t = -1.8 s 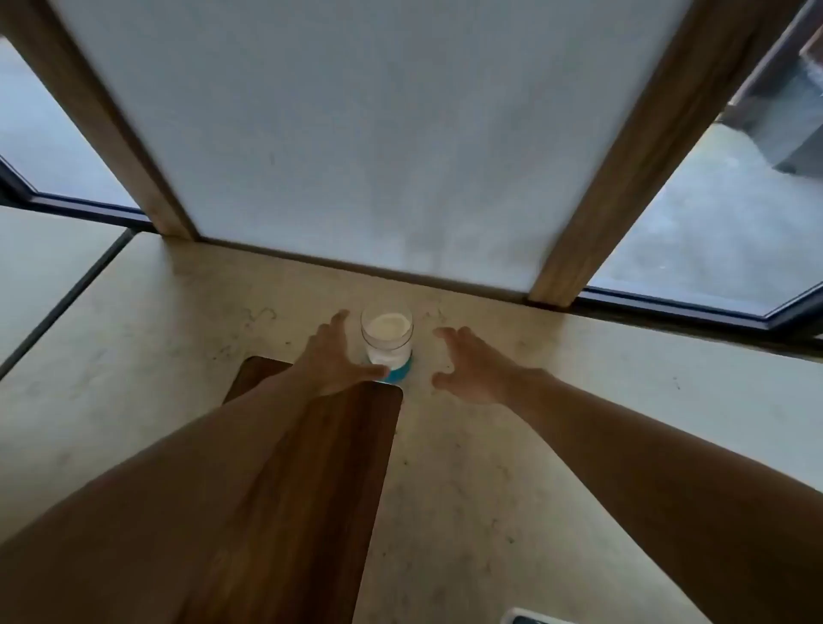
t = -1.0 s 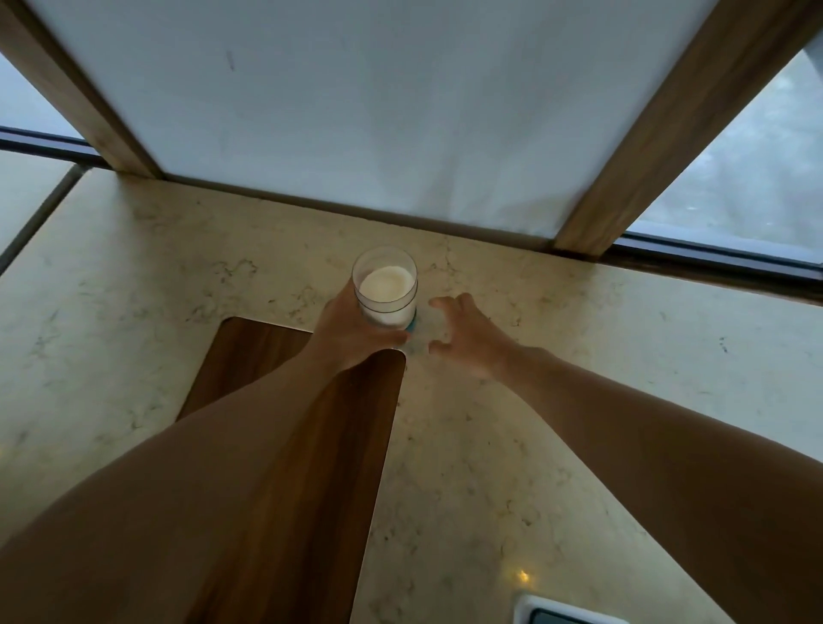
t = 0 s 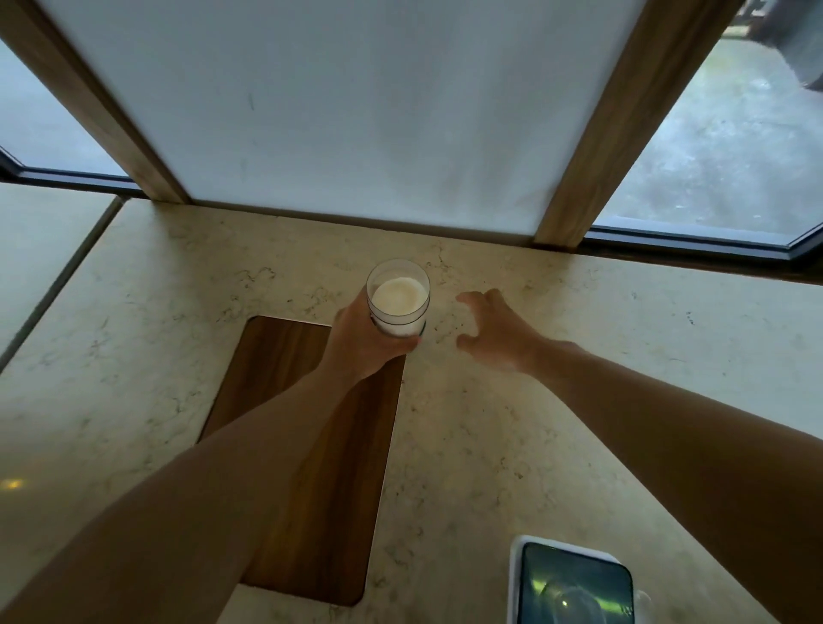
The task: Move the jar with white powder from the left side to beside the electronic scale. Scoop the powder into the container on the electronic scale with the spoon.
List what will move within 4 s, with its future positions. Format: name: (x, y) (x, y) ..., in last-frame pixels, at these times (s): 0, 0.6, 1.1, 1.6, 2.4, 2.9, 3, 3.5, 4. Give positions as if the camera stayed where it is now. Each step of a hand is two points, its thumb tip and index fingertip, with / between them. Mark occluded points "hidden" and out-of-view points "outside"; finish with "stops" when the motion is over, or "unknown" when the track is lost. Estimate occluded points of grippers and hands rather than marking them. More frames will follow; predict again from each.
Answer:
clear powder jar with blue base: (399, 302) (472, 418) (502, 560) outside outside outside outside outside outside
small white spoon: (646, 610) (646, 610) (646, 610) (646, 610) (655, 593) (606, 576) (581, 595) (576, 620) outside
left hand: (425, 342)/(393, 285) (495, 481)/(468, 398) outside/(497, 532) outside/(492, 619) outside/(487, 616) outside/(504, 610) outside/(511, 613) outside outside
right hand: (455, 337)/(459, 291) (527, 447)/(541, 386) (653, 603)/(648, 581) outside outside outside outside outside outside

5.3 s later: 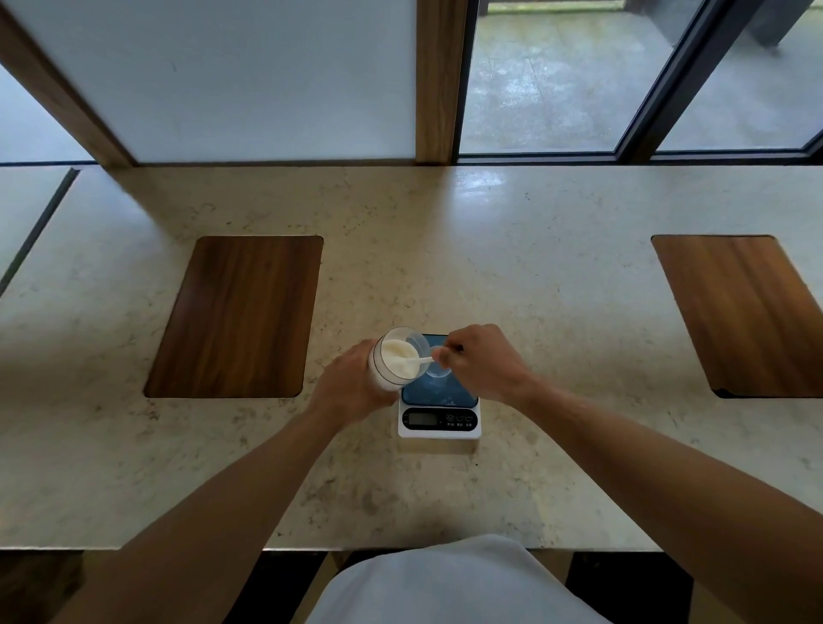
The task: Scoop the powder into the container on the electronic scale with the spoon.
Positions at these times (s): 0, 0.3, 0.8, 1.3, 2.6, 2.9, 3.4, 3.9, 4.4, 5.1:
clear powder jar with blue base: (399, 360) (400, 359) (401, 358) (386, 363) (374, 376) (375, 374) (377, 371) (381, 371) (386, 369) (385, 363)
small white spoon: (423, 359) (430, 352) (431, 349) (459, 341) (463, 363) (461, 362) (460, 360) (459, 361) (460, 357) (443, 326)
left hand: (407, 390)/(391, 345) (409, 389)/(392, 345) (410, 391)/(392, 345) (392, 396)/(378, 353) (384, 407)/(366, 361) (384, 405)/(366, 360) (385, 402)/(368, 359) (391, 403)/(374, 358) (397, 399)/(378, 357) (398, 396)/(377, 354)
right hand: (439, 345)/(444, 363) (449, 338)/(454, 359) (453, 335)/(457, 355) (483, 329)/(482, 350) (480, 353)/(480, 372) (478, 353)/(480, 369) (476, 350)/(479, 363) (467, 353)/(474, 364) (477, 378)/(481, 373) (464, 332)/(472, 338)

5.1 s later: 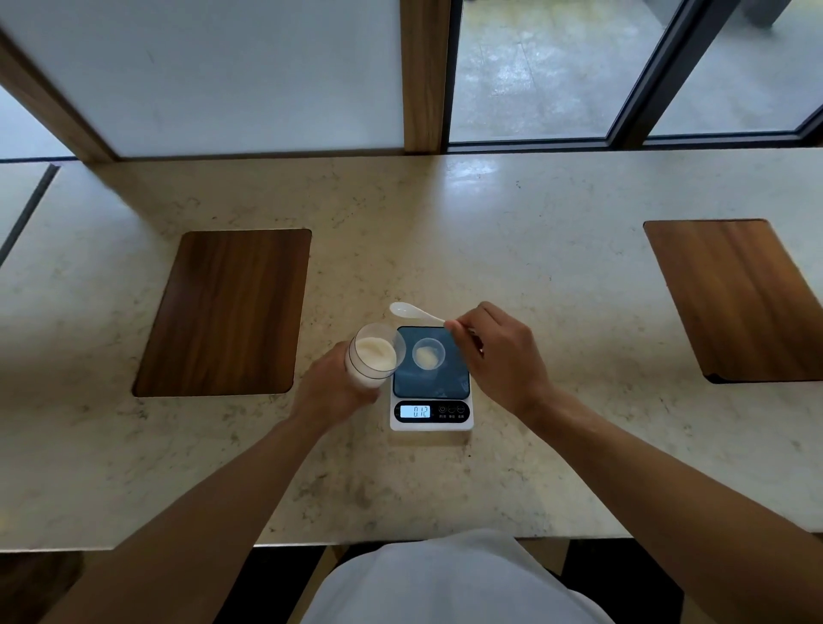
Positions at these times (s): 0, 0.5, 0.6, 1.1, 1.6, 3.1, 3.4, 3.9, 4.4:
clear powder jar with blue base: (374, 356) (374, 350) (376, 350) (381, 353) (380, 358) (375, 352) (362, 357) stops
small white spoon: (431, 318) (411, 333) (408, 335) (402, 341) (404, 350) (431, 326) (443, 335) (455, 350) (454, 345)
left hand: (388, 389)/(366, 348) (391, 385)/(366, 343) (392, 385)/(367, 343) (392, 385)/(371, 343) (393, 389)/(374, 345) (388, 385)/(367, 345) (375, 392)/(351, 353) stops
right hand: (452, 323)/(459, 330) (425, 334)/(435, 336) (423, 336)/(432, 337) (421, 345)/(431, 348) (415, 334)/(424, 346) (457, 313)/(455, 333) (467, 323)/(466, 343) (474, 339)/(476, 359) (468, 339)/(474, 351)

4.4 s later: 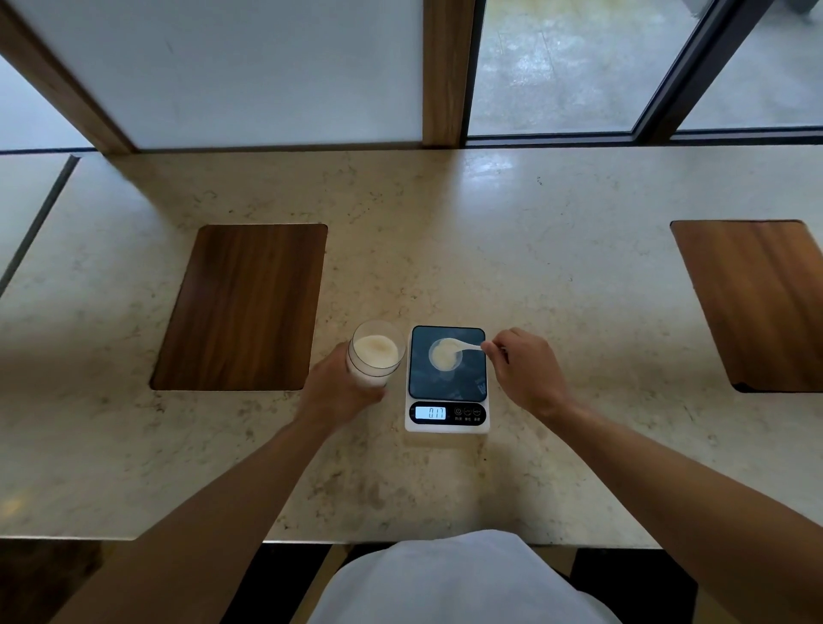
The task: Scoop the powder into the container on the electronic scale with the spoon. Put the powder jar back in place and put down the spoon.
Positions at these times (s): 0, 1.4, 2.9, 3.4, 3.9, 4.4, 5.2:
clear powder jar with blue base: (375, 355) (390, 357) (322, 213) (296, 177) stops
small white spoon: (472, 347) (470, 330) (375, 231) (345, 202) (344, 205) (342, 206) (355, 217)
left hand: (389, 389)/(362, 349) (405, 391)/(378, 349) (346, 239)/(315, 210) (322, 199)/(289, 180) (322, 190)/(289, 174) (321, 194)/(287, 176) (337, 245)/(289, 206)
right hand: (487, 341)/(492, 353) (493, 342)/(479, 357) (377, 246)/(373, 252) (346, 213)/(343, 218) (347, 215)/(344, 220) (345, 216)/(342, 221) (358, 232)/(356, 234)

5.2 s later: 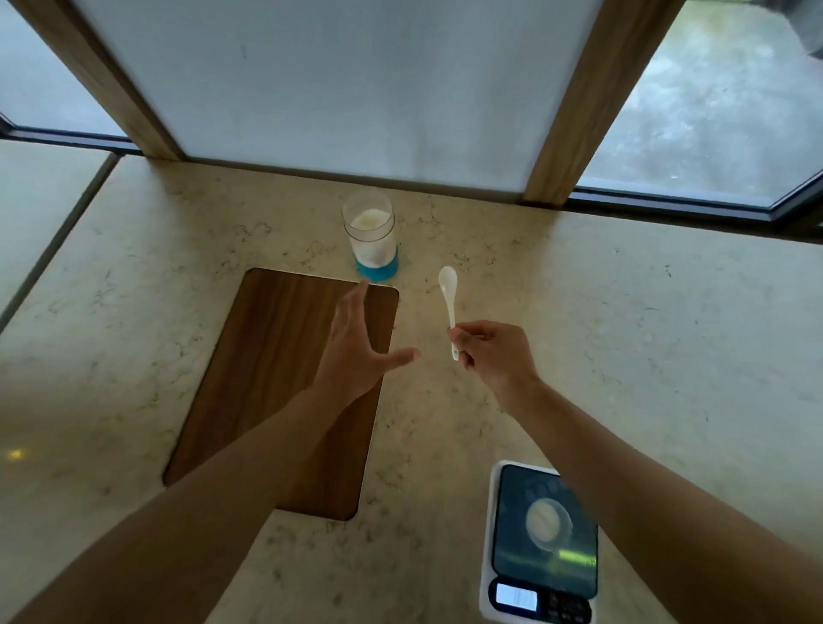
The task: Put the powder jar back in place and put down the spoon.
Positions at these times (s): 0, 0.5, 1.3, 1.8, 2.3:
small white spoon: (451, 313) (525, 408) (642, 570) (618, 585) (612, 580)
left hand: (423, 347)/(367, 281) (491, 461)/(447, 373) (559, 619)/(535, 520) outside/(534, 552) outside/(523, 547)
right hand: (452, 332)/(449, 336) (526, 430)/(522, 432) (641, 595)/(640, 599) (616, 601)/outside (609, 600)/(611, 618)

